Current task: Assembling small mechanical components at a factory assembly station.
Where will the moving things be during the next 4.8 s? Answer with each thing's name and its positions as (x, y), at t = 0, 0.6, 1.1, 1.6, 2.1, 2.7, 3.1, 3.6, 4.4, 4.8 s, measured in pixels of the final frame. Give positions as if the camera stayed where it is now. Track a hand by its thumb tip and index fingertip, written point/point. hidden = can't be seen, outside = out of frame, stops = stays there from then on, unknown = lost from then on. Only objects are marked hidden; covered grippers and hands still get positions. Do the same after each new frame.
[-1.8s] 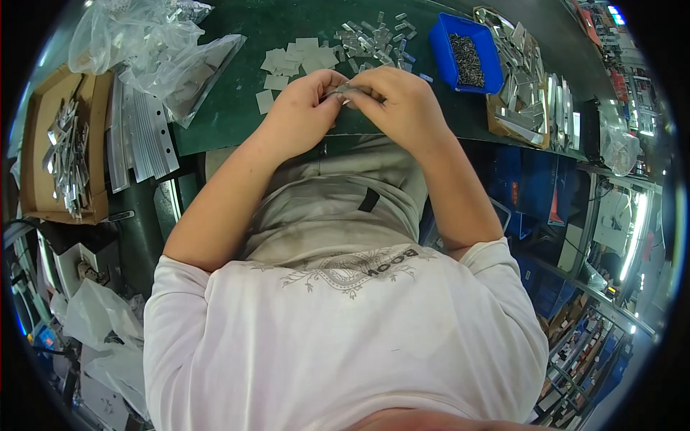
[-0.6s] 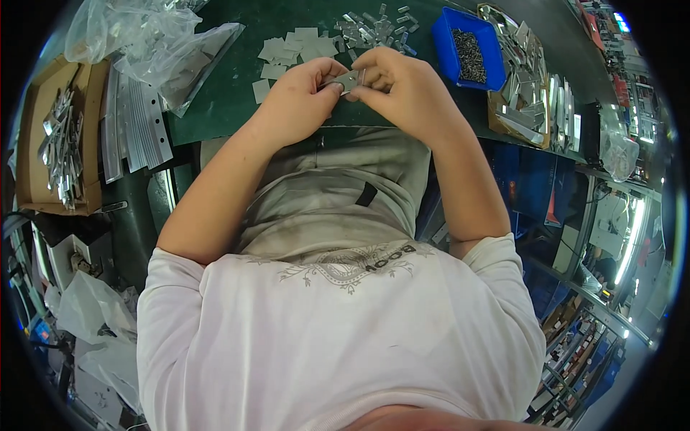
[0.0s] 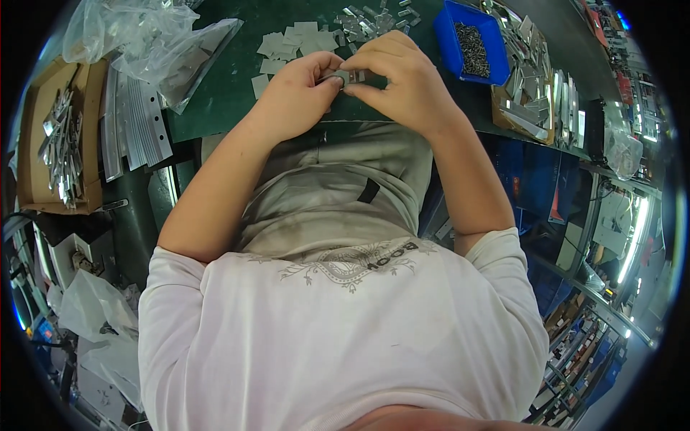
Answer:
right hand: (358, 88)/(350, 68) (358, 88)/(351, 66) (356, 89)/(347, 67) (359, 87)/(348, 68) (368, 81)/(359, 53) (362, 79)/(363, 58) (364, 75)/(363, 59) (359, 78)/(356, 59) (350, 77)/(358, 68) (356, 75)/(353, 65)

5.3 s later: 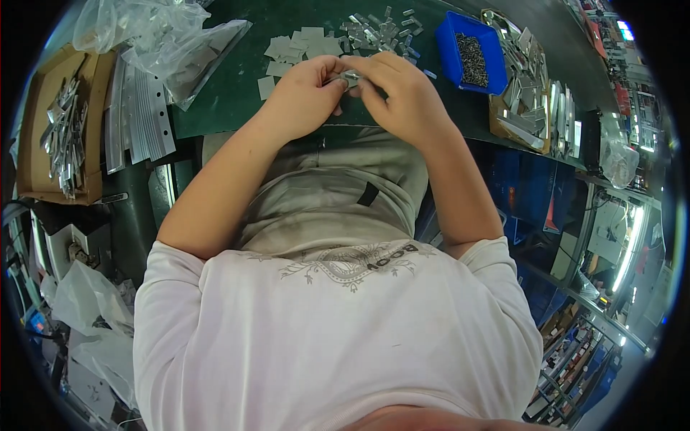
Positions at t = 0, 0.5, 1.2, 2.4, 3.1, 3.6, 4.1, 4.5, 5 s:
right hand: (367, 81)/(352, 65) (371, 80)/(362, 67) (365, 88)/(370, 85) (361, 92)/(360, 80) (360, 94)/(357, 81) (367, 96)/(371, 81) (367, 95)/(373, 82) (359, 89)/(358, 61) (363, 92)/(363, 68)

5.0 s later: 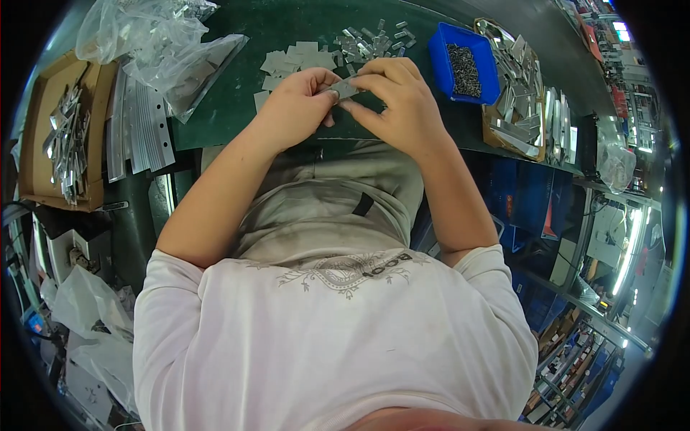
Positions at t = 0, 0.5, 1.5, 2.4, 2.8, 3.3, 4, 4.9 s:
metal strip with square plate and clip: (344, 88) (342, 89) (43, 127) hidden hidden hidden hidden hidden
long flat metal strip: hidden hidden hidden (512, 119) (458, 94) (333, 99) (336, 110) (349, 111)
tiny metal rivet: hidden hidden hidden hidden hidden hidden (473, 62) (344, 120)
left hand: (339, 94)/(346, 87) (338, 93)/(343, 83) (43, 134)/(36, 135) (224, 100)/(230, 73) (329, 112)/(345, 109) (314, 107)/(335, 121) (335, 121)/(336, 117) (340, 133)/(351, 110)
right hand: (356, 105)/(355, 82) (360, 101)/(356, 86) (381, 127)/(383, 119) (515, 120)/(515, 114) (479, 95)/(478, 83) (463, 67)/(464, 58) (468, 64)/(469, 59) (354, 126)/(356, 119)

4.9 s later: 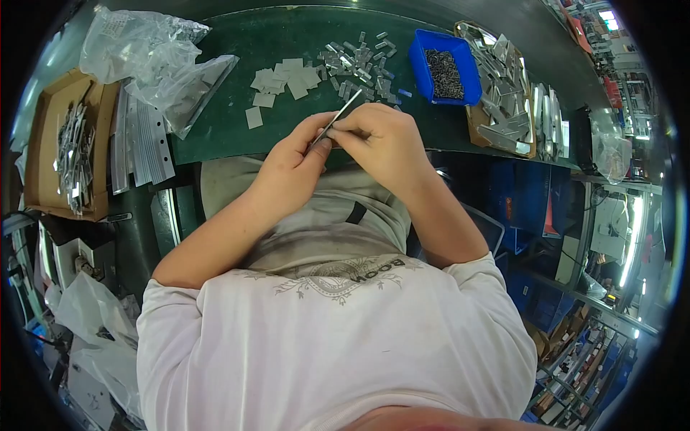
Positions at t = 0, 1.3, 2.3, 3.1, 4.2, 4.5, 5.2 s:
long flat metal strip: (333, 121) (334, 163) (277, 104) (326, 109) stops
small gray square plate: hidden hidden (307, 80) (328, 112) (328, 104) stops
left hand: (326, 142)/(336, 120) (332, 163)/(332, 163) (276, 105)/(279, 99) (321, 105)/(330, 107) (320, 100)/(327, 107) (322, 105)/(327, 112) (318, 99)/(329, 107)
right hand: (338, 135)/(340, 128) (349, 165)/(357, 150) (318, 83)/(324, 78) (336, 111)/(334, 105) (335, 117)/(339, 99) (346, 112)/(352, 94) (392, 120)/(395, 103)

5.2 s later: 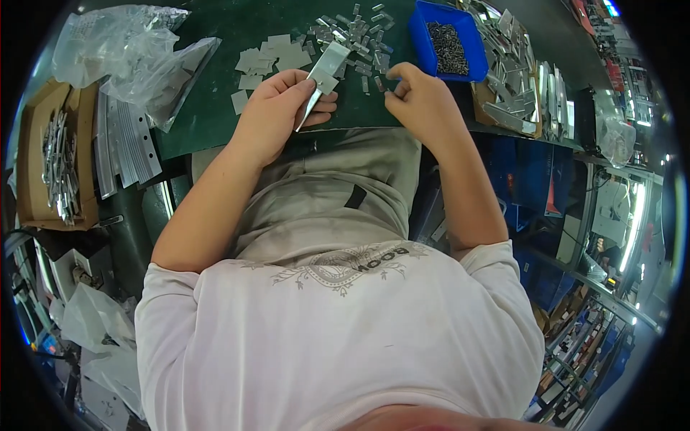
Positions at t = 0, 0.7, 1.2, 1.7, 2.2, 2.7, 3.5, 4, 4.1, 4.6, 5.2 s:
small metal clip: hidden (408, 99) (400, 86) (334, 90) (333, 94) (335, 87) (331, 88) stops
left hand: (310, 77)/(323, 85) (315, 79)/(327, 86) (322, 80)/(332, 87) (321, 83)/(331, 90) (324, 87)/(333, 88) (322, 87)/(331, 89) (325, 86)/(335, 89) (320, 88)/(334, 88) stops
right hand: (392, 96)/(395, 79) (410, 109)/(415, 95) (400, 98)/(406, 83) (341, 95)/(335, 76) (339, 98)/(334, 81) (332, 97)/(336, 76) (334, 91)/(331, 80) (335, 99)/(331, 80) (338, 99)/(332, 80) (340, 98)/(335, 88) (342, 100)/(333, 89)

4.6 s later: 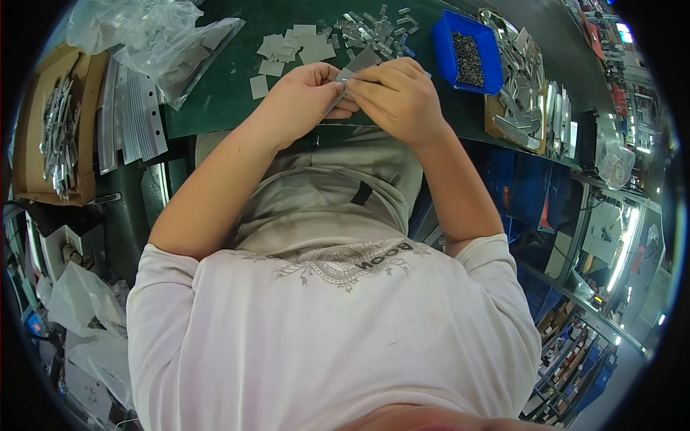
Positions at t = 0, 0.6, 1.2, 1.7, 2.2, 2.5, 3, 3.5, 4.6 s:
right hand: (359, 95)/(356, 85) (361, 98)/(354, 86) (358, 95)/(357, 87) (357, 96)/(357, 87) (360, 97)/(355, 87) (359, 99)/(352, 90) (354, 101)/(352, 92) (364, 103)/(365, 91) (369, 108)/(373, 102)

